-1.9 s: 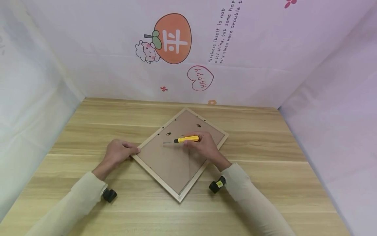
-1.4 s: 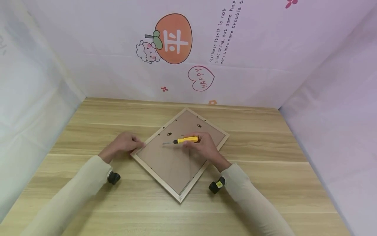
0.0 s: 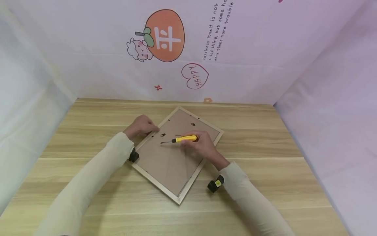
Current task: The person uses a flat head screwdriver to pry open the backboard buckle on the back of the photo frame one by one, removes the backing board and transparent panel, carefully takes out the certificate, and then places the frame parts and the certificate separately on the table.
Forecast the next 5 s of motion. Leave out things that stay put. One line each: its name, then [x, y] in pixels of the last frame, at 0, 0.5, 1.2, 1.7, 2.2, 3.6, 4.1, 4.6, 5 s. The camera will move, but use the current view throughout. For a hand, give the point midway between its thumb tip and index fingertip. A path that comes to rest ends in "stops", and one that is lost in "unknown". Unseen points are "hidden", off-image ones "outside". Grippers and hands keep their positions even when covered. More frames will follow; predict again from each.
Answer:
yellow-handled screwdriver: [181, 139] [183, 139] [181, 140] [179, 140] [177, 141] [170, 152] [169, 153] [165, 153] [155, 150]
left hand: [159, 132] [155, 138] [153, 147] [153, 150] [152, 151] stops
right hand: [185, 141] [186, 141] [185, 141] [183, 141] [182, 142] [175, 153] [175, 155] [168, 154] [156, 153]

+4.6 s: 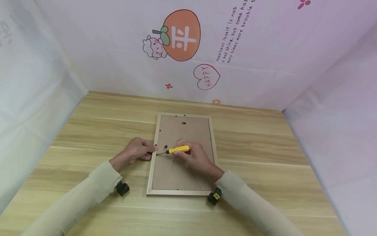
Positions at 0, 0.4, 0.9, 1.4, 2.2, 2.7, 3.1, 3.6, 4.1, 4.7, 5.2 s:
yellow-handled screwdriver: [174, 151] [165, 148] [175, 150] [163, 147] [181, 139] [181, 134] [181, 132] [181, 130] [181, 129] stops
left hand: [159, 150] [160, 150] [161, 151] [161, 151] [161, 152] [160, 151] [160, 151] [160, 151] [161, 152] [160, 151] [163, 140]
right hand: [177, 152] [166, 151] [176, 152] [162, 153] [183, 141] [185, 136] [186, 133] [186, 132] [185, 131] stops

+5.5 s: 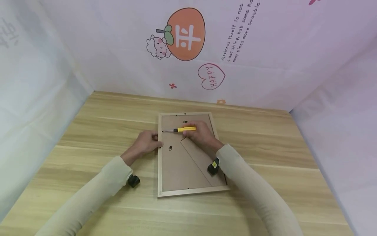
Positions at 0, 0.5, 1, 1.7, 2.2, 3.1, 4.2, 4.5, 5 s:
yellow-handled screwdriver: [181, 130] [181, 130] [182, 131] [176, 125] [171, 123] [182, 129] stops
right hand: [186, 131] [186, 133] [187, 132] [178, 125] [171, 128] [186, 129] stops

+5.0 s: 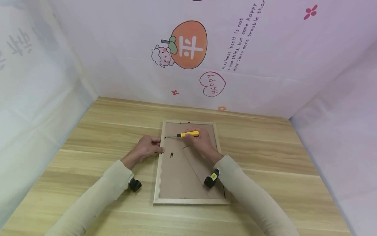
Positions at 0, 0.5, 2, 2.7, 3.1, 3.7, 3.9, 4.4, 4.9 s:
yellow-handled screwdriver: [184, 134] [183, 134] [177, 129] [200, 139] [219, 139] [250, 149] [257, 153] [271, 162] [275, 166]
right hand: [189, 134] [187, 133] [179, 129] [205, 140] [225, 141] [257, 151] [264, 155] [276, 163] [281, 171]

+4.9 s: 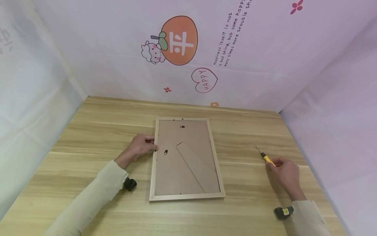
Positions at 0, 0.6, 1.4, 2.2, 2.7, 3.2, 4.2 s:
right hand: [273, 164] [275, 167] [279, 166] [277, 158] [233, 153] [220, 154] [217, 156]

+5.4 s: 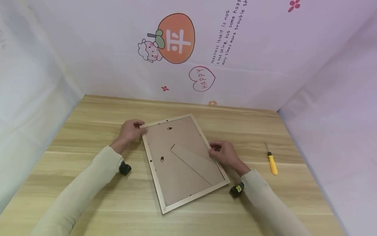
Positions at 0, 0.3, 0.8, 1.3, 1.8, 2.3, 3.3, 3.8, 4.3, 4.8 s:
left hand: [149, 127] [150, 128] [149, 131] [146, 133] [143, 137] [140, 142] [142, 148] [147, 141] stops
right hand: [213, 148] [211, 146] [209, 144] [223, 156] [229, 159] [230, 156] [226, 154] [226, 151] [223, 149] [223, 148]

